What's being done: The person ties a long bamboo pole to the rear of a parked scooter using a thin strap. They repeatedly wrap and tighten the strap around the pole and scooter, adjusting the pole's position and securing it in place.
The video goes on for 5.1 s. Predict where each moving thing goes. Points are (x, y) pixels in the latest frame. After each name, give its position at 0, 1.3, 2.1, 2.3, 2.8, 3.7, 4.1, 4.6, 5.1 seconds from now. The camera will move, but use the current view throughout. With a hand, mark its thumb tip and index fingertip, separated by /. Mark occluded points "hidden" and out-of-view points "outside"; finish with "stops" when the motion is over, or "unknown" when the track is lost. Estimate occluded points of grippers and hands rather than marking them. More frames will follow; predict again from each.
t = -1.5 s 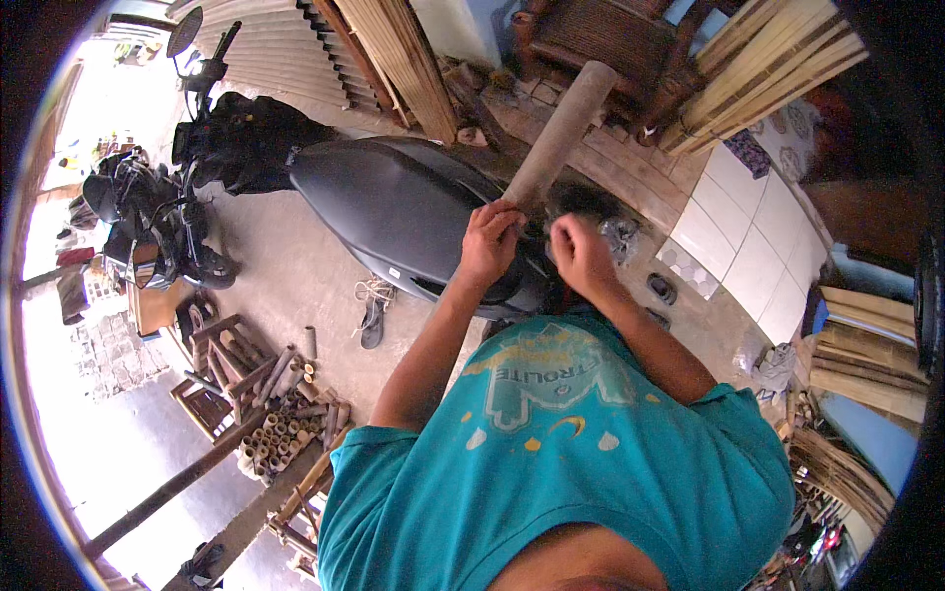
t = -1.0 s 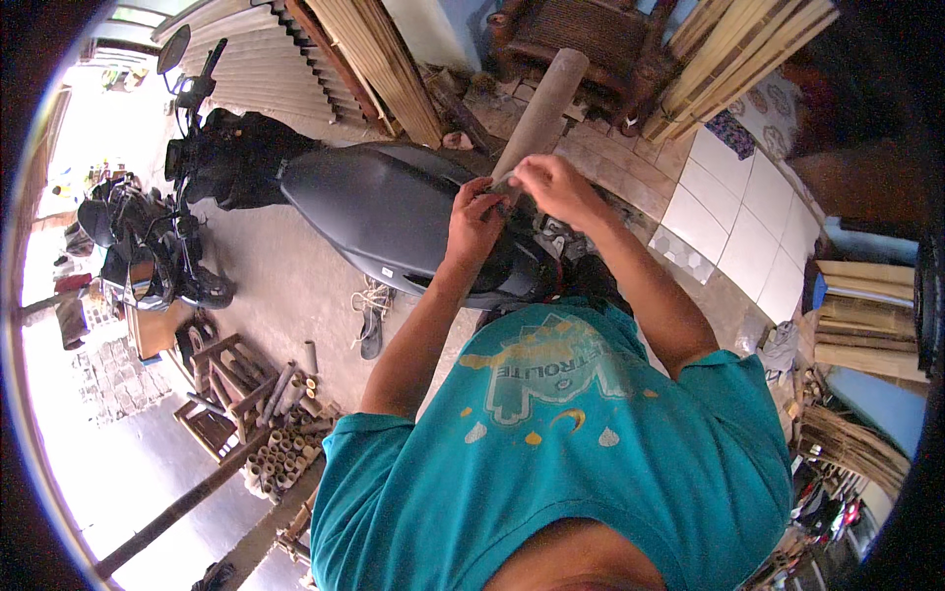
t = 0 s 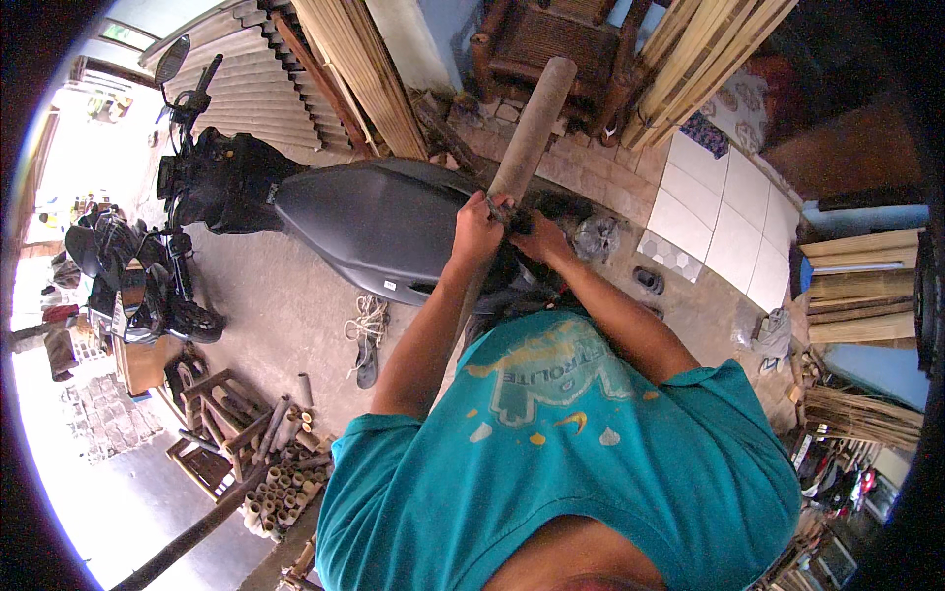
thin dark rubber strap: (505, 216) (500, 225) (503, 206) (507, 202) (492, 195) (494, 175) (486, 185) (487, 175) (492, 179)
left hand: (500, 212)/(506, 197) (479, 223)/(484, 207) (481, 220)/(486, 205) (485, 215)/(486, 204) (494, 203)/(493, 192) (460, 185)/(460, 185) (473, 166)/(476, 178) (469, 148)/(469, 167) (463, 156)/(466, 178)
right hand: (507, 235)/(526, 213) (530, 242)/(526, 239) (528, 214)/(532, 195) (534, 191)/(537, 183) (482, 163)/(485, 151) (482, 159)/(488, 146) (499, 156)/(492, 135) (507, 158)/(503, 162) (522, 164)/(511, 152)

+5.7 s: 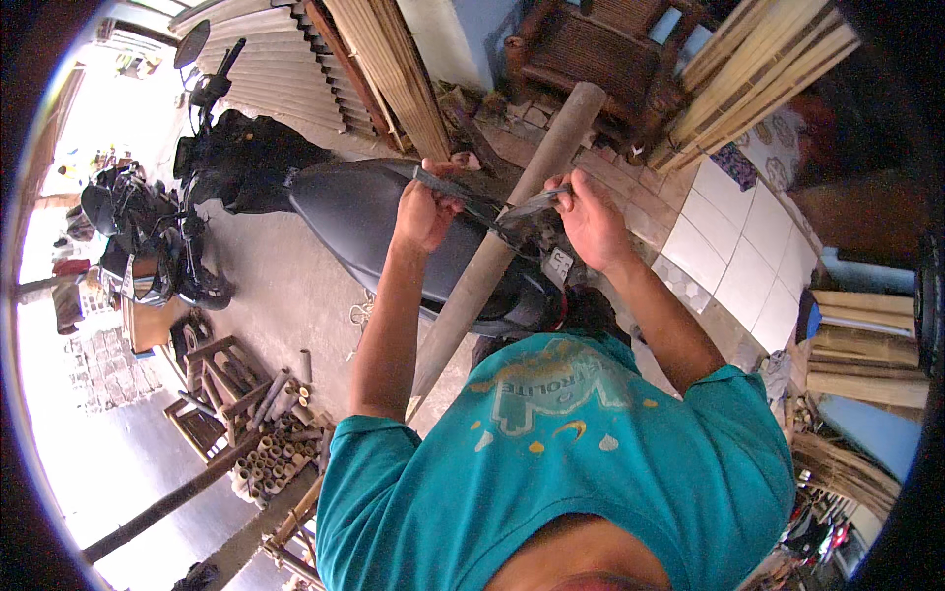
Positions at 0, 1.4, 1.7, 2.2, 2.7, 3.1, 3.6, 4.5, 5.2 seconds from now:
long bamboo pole: (501, 241) (501, 241) (500, 248) (496, 248) (492, 244) (492, 244) (492, 244) (485, 273) (481, 280)
thin dark rubber strap: (502, 223) (608, 293) (616, 281) (527, 237) (486, 219) (495, 227) (502, 233) (515, 246) (515, 229)
left hand: (425, 158)/(458, 166) (490, 224)/(489, 196) (499, 244)/(497, 218) (495, 234)/(493, 224) (462, 187)/(481, 207) (468, 194)/(474, 203) (478, 189)/(477, 206) (512, 247)/(485, 205) (516, 246)/(484, 205)
right hand: (573, 185)/(559, 189) (759, 341)/(737, 352) (744, 314)/(740, 320) (555, 251)/(566, 227) (496, 201)/(496, 226) (497, 194)/(513, 228) (507, 257)/(525, 270) (522, 301)/(526, 295) (517, 274)/(521, 251)

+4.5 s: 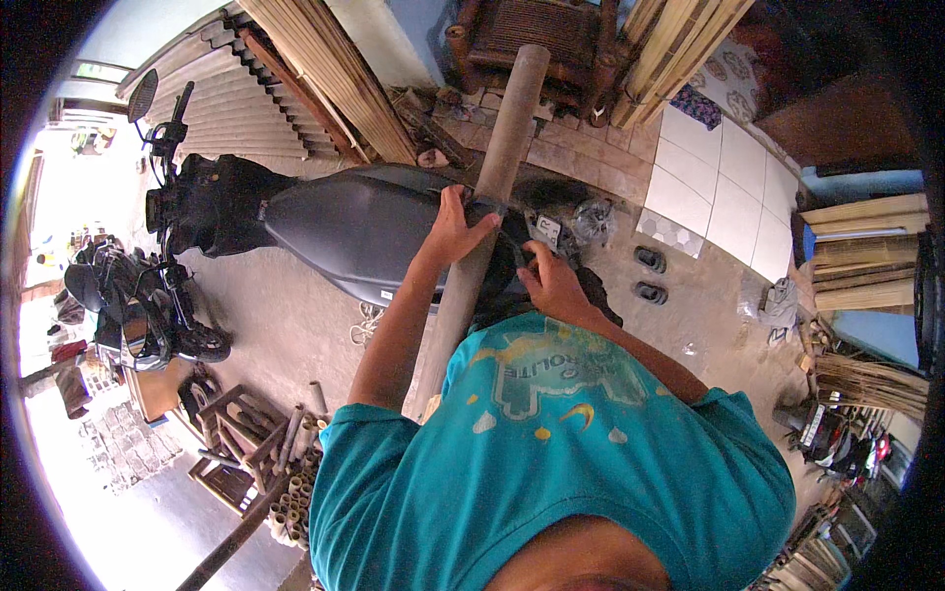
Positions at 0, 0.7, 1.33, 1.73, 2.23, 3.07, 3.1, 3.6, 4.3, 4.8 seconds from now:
long bamboo pole: (475, 248) (473, 257) (473, 254) (481, 237) (483, 217) stops
thin dark rubber strap: (499, 219) (495, 203) (493, 202) (496, 209) (491, 217) (473, 173) (474, 173) (515, 197) (478, 156) (482, 159)
left hand: (496, 221)/(461, 186) (500, 218)/(459, 186) (499, 218)/(460, 189) (500, 221)/(457, 191) (444, 176)/(448, 183) (479, 180)/(483, 189) (479, 179)/(486, 189) (456, 188)/(465, 194) (459, 181)/(468, 189) (457, 179)/(468, 181)
right hand: (519, 271)/(522, 265) (508, 249)/(507, 225) (502, 250)/(507, 249) (525, 229)/(522, 225) (521, 214)/(515, 203) (451, 157)/(446, 155) (449, 159)/(444, 157) (595, 134)/(564, 139) (445, 137)/(425, 139) (436, 104)/(432, 99)

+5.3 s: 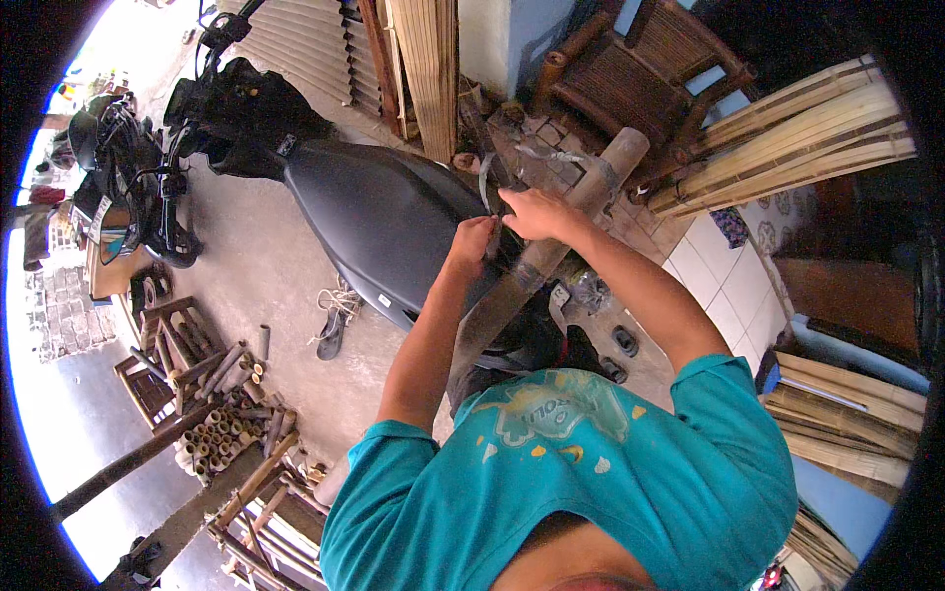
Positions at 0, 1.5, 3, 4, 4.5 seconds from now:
long bamboo pole: (523, 284) (506, 315) (503, 305) stops
thin dark rubber strap: (492, 207) (478, 283) (459, 237) (522, 273) (522, 272)
left hand: (494, 217)/(504, 221) (542, 305)/(531, 251) (537, 298)/(521, 252) (523, 299)/(509, 245) (521, 299)/(505, 242)
right hand: (514, 221)/(505, 192) (500, 256)/(487, 269) (498, 213)/(514, 249) (519, 348)/(531, 352) (527, 329)/(541, 320)

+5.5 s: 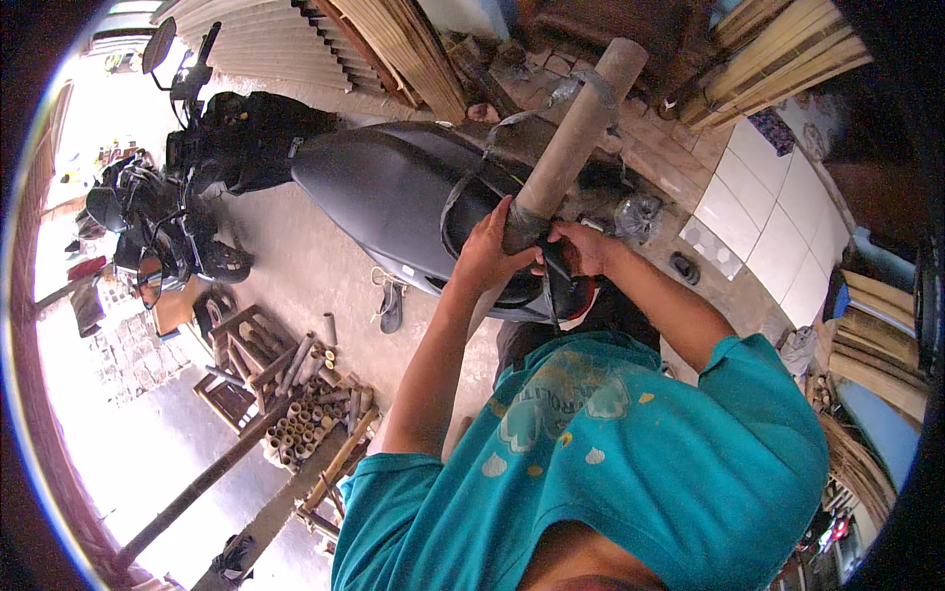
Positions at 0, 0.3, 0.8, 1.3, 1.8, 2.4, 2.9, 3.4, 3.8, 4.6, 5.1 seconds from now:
long bamboo pole: (515, 247) (515, 247) (520, 239) (519, 239) (522, 241) (521, 248) (522, 246) (514, 253) (514, 253) (514, 253) (491, 258)
thin dark rubber strap: (529, 228) (526, 228) (530, 225) (529, 226) (529, 231) (530, 241) (529, 231) (524, 234) (527, 237) (487, 205) (483, 219)
left hand: (538, 256)/(507, 194) (539, 255)/(503, 192) (534, 252)/(502, 198) (534, 250)/(502, 201) (542, 249)/(499, 208) (544, 252)/(513, 198) (545, 252)/(510, 201) (500, 209)/(509, 186) (492, 227)/(495, 219) (462, 241)/(467, 232) (476, 263)/(467, 252)
right hand: (550, 234)/(537, 243) (539, 257)/(533, 239) (565, 250)/(555, 246) (562, 241)/(565, 246) (546, 185)/(555, 186) (510, 158)/(527, 165) (553, 166)/(558, 167) (477, 188)/(486, 186) (500, 130)/(495, 133) (487, 290)/(506, 269) (471, 279)/(511, 253)

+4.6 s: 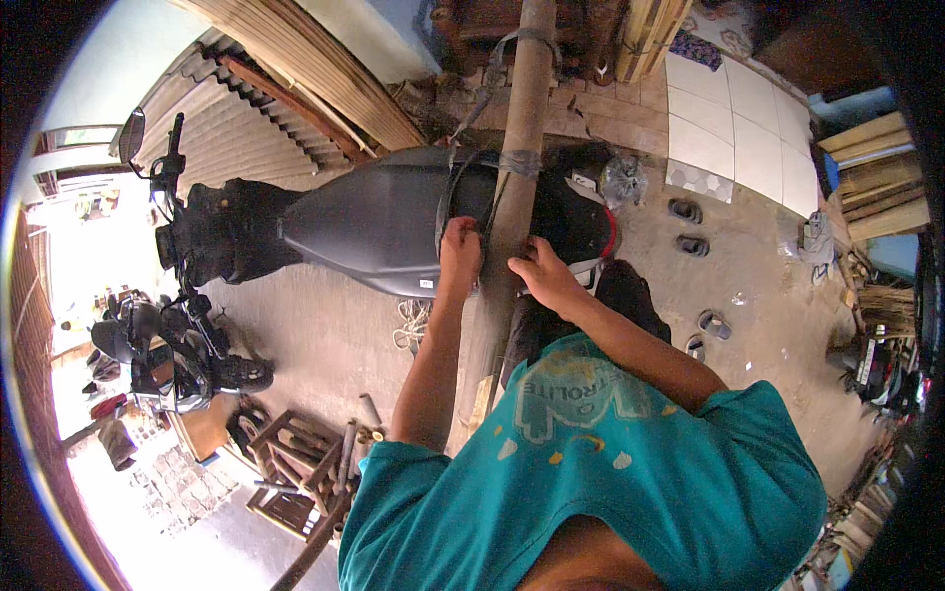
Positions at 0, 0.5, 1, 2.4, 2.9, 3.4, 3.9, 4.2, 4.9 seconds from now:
long bamboo pole: (509, 222) (503, 228) (502, 225) (504, 228) (510, 221) (508, 195) (512, 208) (508, 185) (518, 168)
thin dark rubber strap: (480, 185) (482, 196) (511, 160) (510, 163) (513, 166) (514, 116) (556, 238) (563, 178) (455, 136)
left hand: (469, 231)/(471, 223) (490, 237)/(478, 242) (506, 244)/(506, 251) (507, 249)/(476, 245) (512, 244)/(469, 225) (546, 153)/(492, 145) (534, 147)/(489, 153) (532, 148)/(484, 154) (543, 173)/(500, 168)
right hand: (511, 261)/(522, 239) (492, 254)/(521, 221) (511, 248)/(515, 235) (527, 236)/(533, 224) (527, 228)/(538, 239) (561, 253)/(563, 253) (562, 238)/(562, 266) (578, 189)/(578, 221) (479, 88)/(483, 105)

